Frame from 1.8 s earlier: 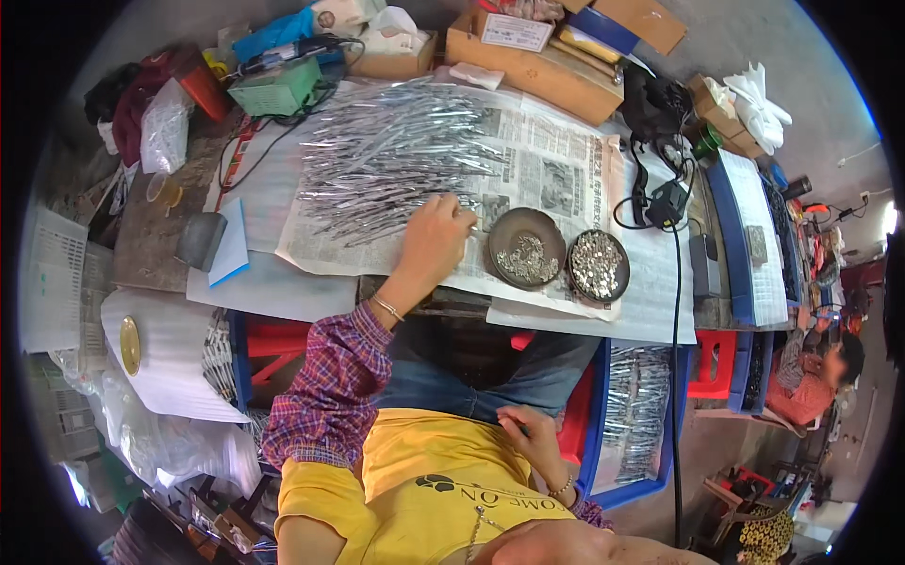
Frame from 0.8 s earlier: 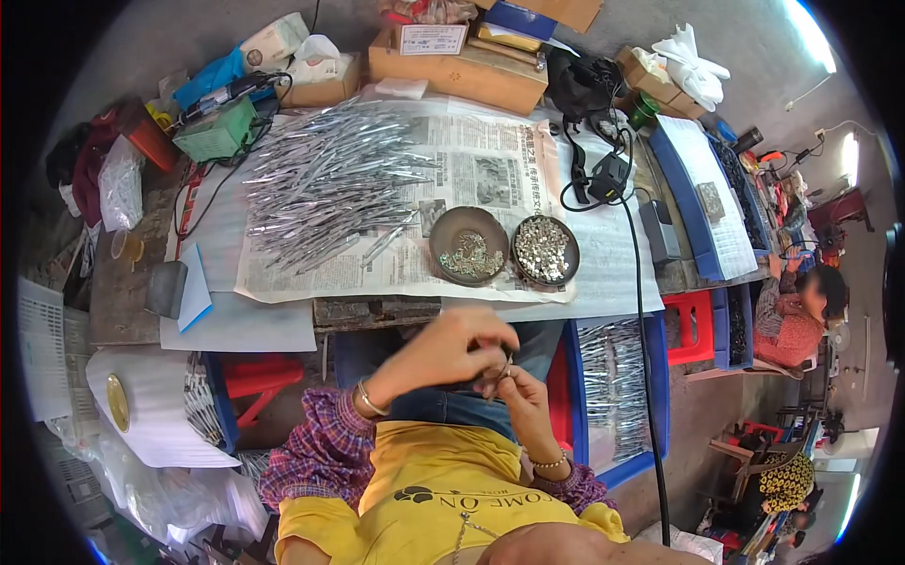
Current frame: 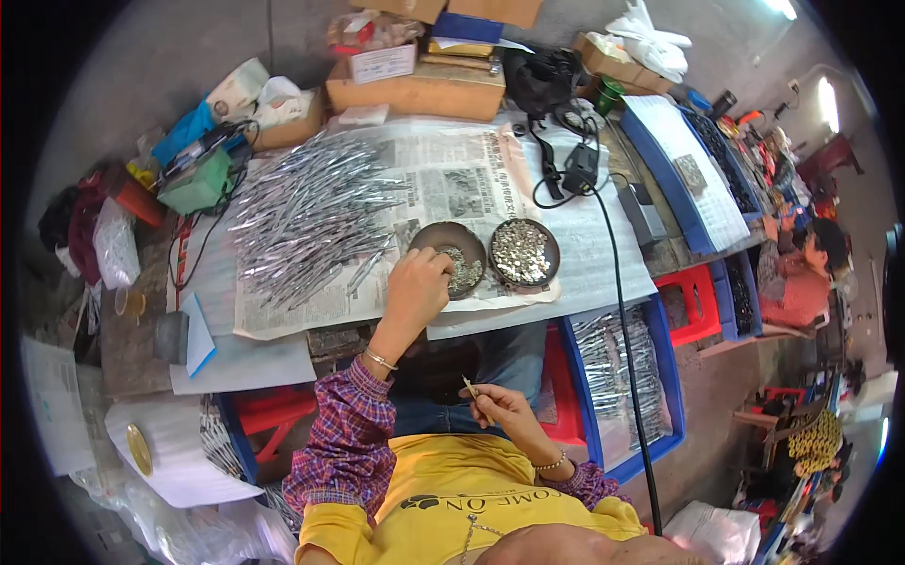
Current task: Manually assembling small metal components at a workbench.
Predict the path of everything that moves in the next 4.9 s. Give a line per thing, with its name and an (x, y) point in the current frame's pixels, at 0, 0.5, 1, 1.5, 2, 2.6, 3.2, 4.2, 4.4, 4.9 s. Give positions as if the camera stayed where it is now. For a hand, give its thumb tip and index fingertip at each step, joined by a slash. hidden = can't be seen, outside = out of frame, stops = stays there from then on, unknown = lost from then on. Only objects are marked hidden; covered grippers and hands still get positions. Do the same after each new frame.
thin silver metal strip: (474, 394) (484, 392) (493, 373) (495, 368) (490, 375) (491, 375) (485, 379) (486, 385) (487, 384) (474, 382)
left hand: (445, 274)/(447, 273) (444, 274)/(443, 268) (443, 278)/(446, 271) (455, 323)/(462, 316) (477, 368)/(476, 361) (473, 370)/(477, 365) (472, 374)/(468, 365) (474, 376)/(471, 364) (475, 376)/(472, 364) (463, 370)/(465, 365)
right hand: (479, 398)/(463, 392) (485, 391)/(470, 383) (495, 378)/(483, 366) (497, 380)/(488, 364) (494, 387)/(486, 370) (496, 387)/(488, 371) (491, 390)/(485, 376) (493, 395)/(482, 383) (492, 395)/(483, 382) (491, 389)/(486, 370)

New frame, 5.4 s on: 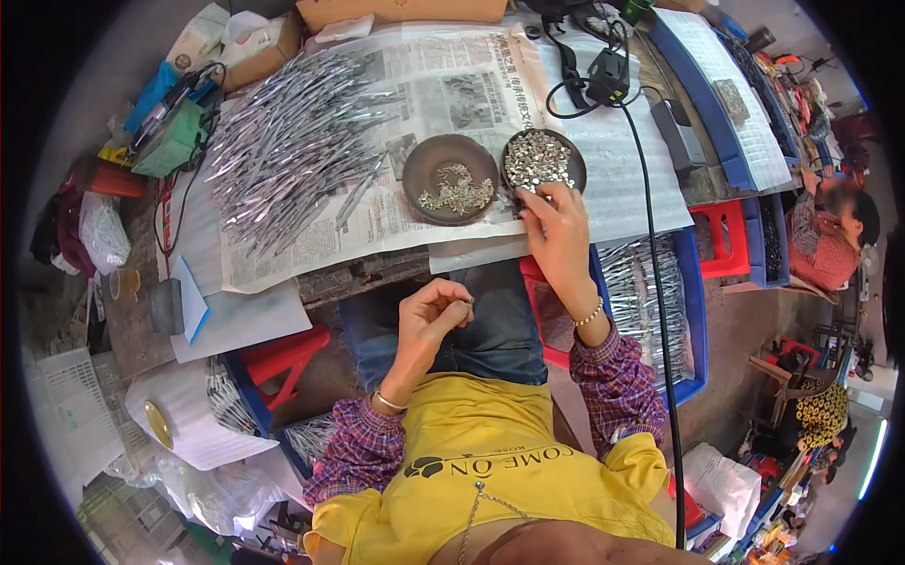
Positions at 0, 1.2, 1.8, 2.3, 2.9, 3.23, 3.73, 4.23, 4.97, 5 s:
thin silver metal strip: (468, 304) (487, 304) (499, 309) (493, 309) (494, 307) (503, 300) (480, 304) (490, 312) (423, 296) (391, 294)
left hand: (465, 304)/(467, 301) (479, 314)/(484, 295) (489, 318)/(497, 305) (483, 316)/(490, 300) (484, 317)/(491, 300) (492, 311)/(497, 299) (472, 314)/(478, 302) (486, 318)/(490, 306) (408, 304)/(412, 296) (375, 303)/(378, 296)
right hand: (531, 214)/(527, 196) (499, 311)/(499, 298) (506, 310)/(508, 293) (504, 303)/(499, 301) (506, 301)/(496, 303) (509, 307)/(504, 302) (491, 301)/(486, 301) (511, 292)/(519, 280) (523, 297)/(515, 296) (521, 299)/(514, 299)

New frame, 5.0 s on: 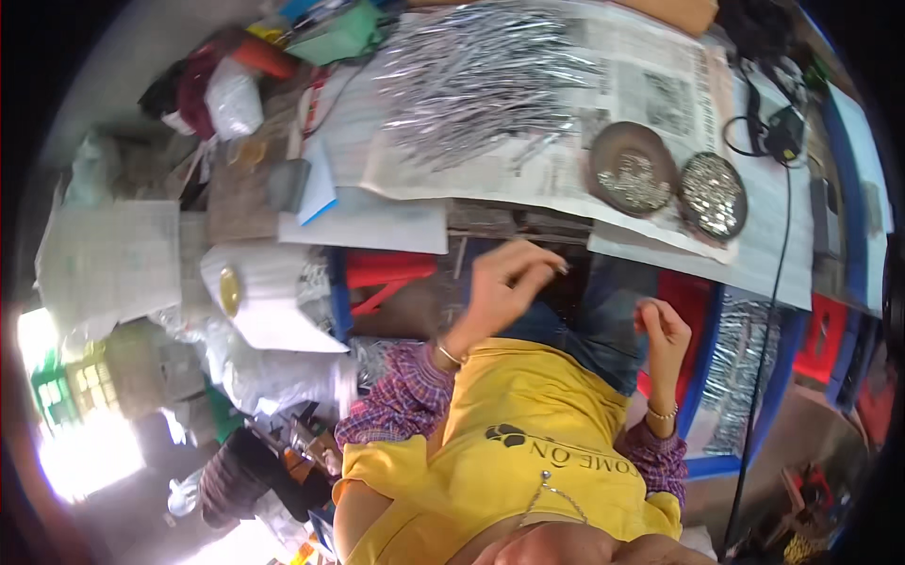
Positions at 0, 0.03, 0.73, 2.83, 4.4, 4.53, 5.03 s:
thin silver metal strip: (560, 268) (529, 256) hidden hidden hidden hidden hidden
clear plastic cup of tea: (247, 151) (247, 151) (247, 151) hidden (238, 162) (234, 164) (316, 143)
left hand: (543, 272)/(549, 265) (510, 259)/(515, 253) (362, 238)/(357, 239) (575, 335)/(584, 322) (245, 155)/(227, 162) (242, 156)/(224, 159) (348, 192)/(328, 109)
right hand: (644, 304)/(637, 301) (642, 306)/(634, 304) (587, 325)/(583, 320) (709, 408)/(707, 406) (617, 339)/(615, 339) (616, 339)/(614, 339) (611, 336)/(609, 334)

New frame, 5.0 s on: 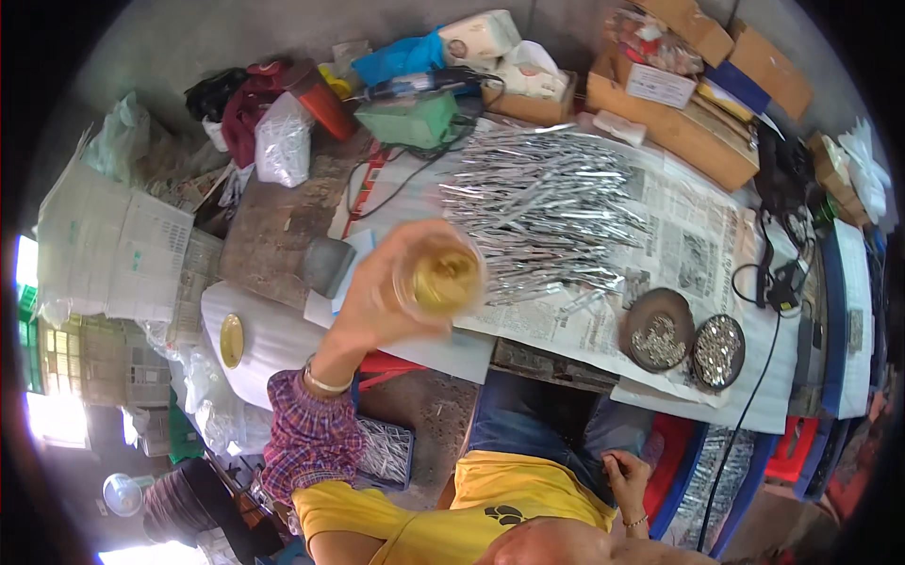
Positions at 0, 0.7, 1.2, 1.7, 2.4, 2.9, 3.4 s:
clear plastic cup of tea: (440, 277) (583, 489) (570, 501) (546, 491) (297, 203) stops
left hand: (450, 327)/(445, 232) (567, 518)/(630, 450) (576, 527)/(617, 477) (554, 522)/(590, 456) (299, 203)/(284, 186) (299, 192)/(283, 184) (293, 232)/(282, 217)

